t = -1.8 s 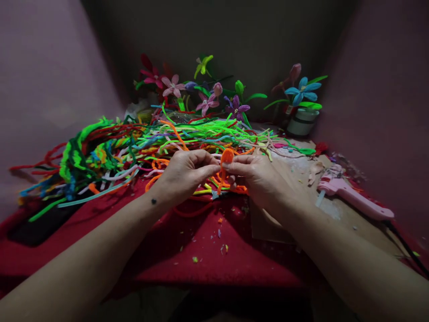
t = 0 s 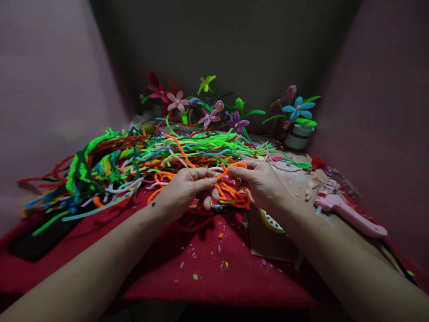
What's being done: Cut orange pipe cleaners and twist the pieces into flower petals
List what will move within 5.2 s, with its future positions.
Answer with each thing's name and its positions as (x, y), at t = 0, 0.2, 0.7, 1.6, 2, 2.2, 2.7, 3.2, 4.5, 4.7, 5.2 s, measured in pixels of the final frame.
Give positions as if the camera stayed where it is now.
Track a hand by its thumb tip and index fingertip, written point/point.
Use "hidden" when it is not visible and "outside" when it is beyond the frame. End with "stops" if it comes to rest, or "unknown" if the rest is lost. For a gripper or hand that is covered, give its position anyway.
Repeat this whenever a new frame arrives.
orange pipe cleaner petal: (233, 166) (236, 167) (237, 170) (238, 174) (233, 177) (232, 178) (225, 181) (227, 176) (232, 182) (234, 181) (235, 179)
left hand: (221, 180)/(221, 189) (224, 183)/(224, 191) (227, 185)/(224, 192) (231, 189)/(229, 173) (228, 184)/(226, 185) (226, 185)/(224, 190) (228, 185)/(221, 199) (226, 185)/(219, 195) (227, 186)/(222, 184) (226, 188)/(224, 186) (223, 183)/(226, 185)
right hand: (229, 169)/(230, 175) (231, 173)/(232, 178) (228, 177)/(231, 179) (227, 178)/(231, 189) (225, 180)/(228, 184) (224, 180)/(224, 184) (229, 175)/(226, 188) (227, 174)/(228, 183) (223, 185)/(222, 192) (226, 186)/(228, 193) (229, 186)/(233, 192)

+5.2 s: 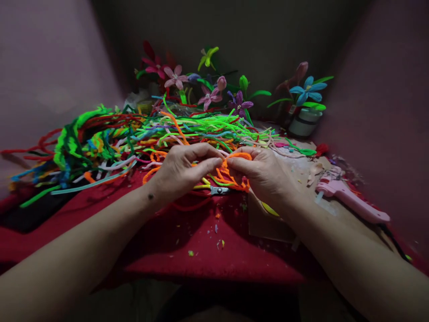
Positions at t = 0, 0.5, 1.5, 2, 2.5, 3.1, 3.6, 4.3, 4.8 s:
orange pipe cleaner petal: (235, 157) (233, 163) (227, 163) (234, 162) (233, 149) (236, 153) (249, 144) (279, 157) (279, 157)
left hand: (222, 160)/(225, 163) (223, 171)/(219, 178) (219, 160)/(225, 181) (223, 177)/(213, 185) (229, 169)/(219, 184) (224, 177)/(216, 187) (240, 154)/(232, 162) (249, 141)/(239, 150) (196, 153)/(195, 154)
right hand: (229, 164)/(232, 170) (230, 166)/(233, 177) (224, 168)/(219, 170) (227, 171)/(233, 180) (223, 152)/(226, 167) (230, 148)/(230, 168) (215, 183)/(218, 190) (226, 165)/(230, 185) (251, 135)/(244, 150)

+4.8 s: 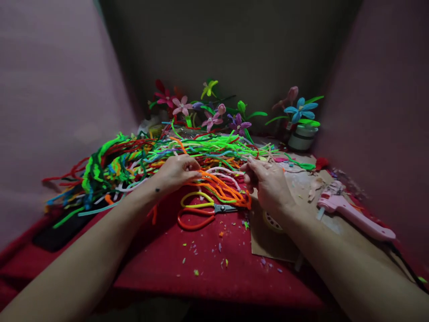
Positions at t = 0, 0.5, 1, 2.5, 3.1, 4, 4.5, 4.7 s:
long orange pipe cleaner: (209, 175) (204, 158) (212, 149) (241, 160) (239, 168) (257, 227) (256, 226) (258, 220)
scissors with red and yellow handles: (206, 210) (206, 210) (206, 210) (206, 210) (206, 210) (199, 209) (183, 178) (191, 178)
left hand: (201, 173)/(200, 174) (198, 158)/(193, 162) (193, 151)/(188, 155) (211, 171)/(208, 175) (210, 176)/(204, 187) (199, 211)/(203, 204) (203, 186)/(208, 180) unknown
right hand: (248, 158)/(242, 171) (226, 178)/(221, 178) (229, 178)/(230, 165) (279, 139)/(267, 144) (283, 136)/(278, 137) (241, 172)/(242, 175) (237, 169)/(241, 174) (239, 166)/(242, 172)

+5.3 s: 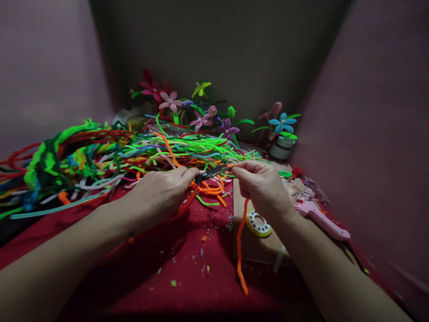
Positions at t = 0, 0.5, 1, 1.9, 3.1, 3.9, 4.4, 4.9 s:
long orange pipe cleaner: (242, 222) (240, 225) (239, 230) (237, 232) (239, 233) (239, 235) (239, 228) (228, 234)
scissors with red and yellow handles: (198, 181) (199, 180) (200, 182) (198, 181) (198, 183) (199, 184) (187, 181) (185, 211)
left hand: (189, 185)/(197, 177) (186, 186)/(197, 178) (182, 188)/(198, 176) (180, 186)/(197, 176) (179, 189)/(198, 176) (182, 187)/(197, 179) (182, 185)/(195, 187) (210, 192)/(218, 188)
right hand: (232, 169)/(229, 174) (230, 171)/(235, 177) (228, 174)/(243, 178) (228, 175)/(242, 177) (229, 177)/(237, 179) (228, 179)/(237, 181) (240, 162)/(235, 165) (229, 168)/(223, 167)

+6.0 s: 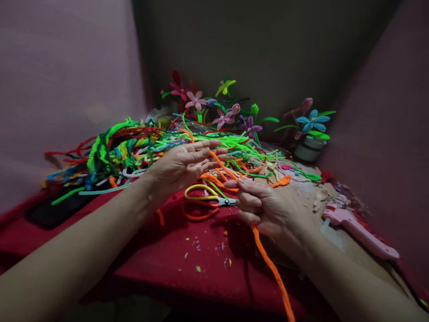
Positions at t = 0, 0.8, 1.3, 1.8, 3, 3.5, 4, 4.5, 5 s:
long orange pipe cleaner: (255, 233) (232, 198) (211, 177) (221, 173) (224, 168) (218, 138) (195, 162) (214, 166) (203, 160)
left hand: (214, 153)/(222, 143) (204, 147)/(208, 150) (179, 134)/(183, 132) (226, 169)/(227, 169) (224, 160)/(229, 168) (216, 157)/(220, 166) (218, 160)/(221, 156) (216, 161)/(224, 161) (202, 143)/(213, 145)
right hand: (238, 181)/(231, 185) (227, 194)/(223, 203) (226, 195)/(220, 204) (233, 183)/(240, 203) (234, 184)/(233, 189) (227, 203)/(225, 210) (241, 185)/(239, 199) (233, 188)/(234, 202) (224, 193)/(228, 197)

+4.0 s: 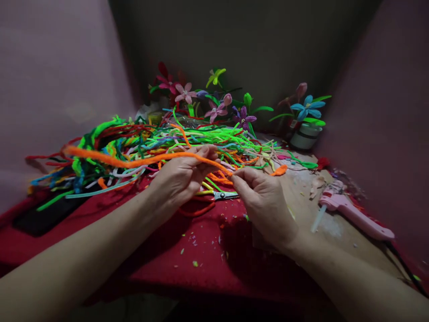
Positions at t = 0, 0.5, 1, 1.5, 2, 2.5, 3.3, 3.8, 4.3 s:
long orange pipe cleaner: (184, 156) (205, 159) (193, 154) (189, 144) (189, 145) (190, 147) (215, 118) (233, 131) (236, 128)
left hand: (210, 153)/(211, 148) (207, 154)/(215, 153) (191, 136)/(203, 137) (206, 150)/(218, 150) (204, 150)/(213, 144) (196, 140)/(207, 141) (149, 116)/(153, 118) unknown
right hand: (233, 177)/(232, 191) (225, 180)/(227, 194) (217, 187)/(221, 190) (221, 181)/(224, 191) (219, 187)/(217, 196) (214, 192)/(216, 194) (251, 161)/(248, 159) (250, 162)/(247, 161) (252, 161)/(253, 160)

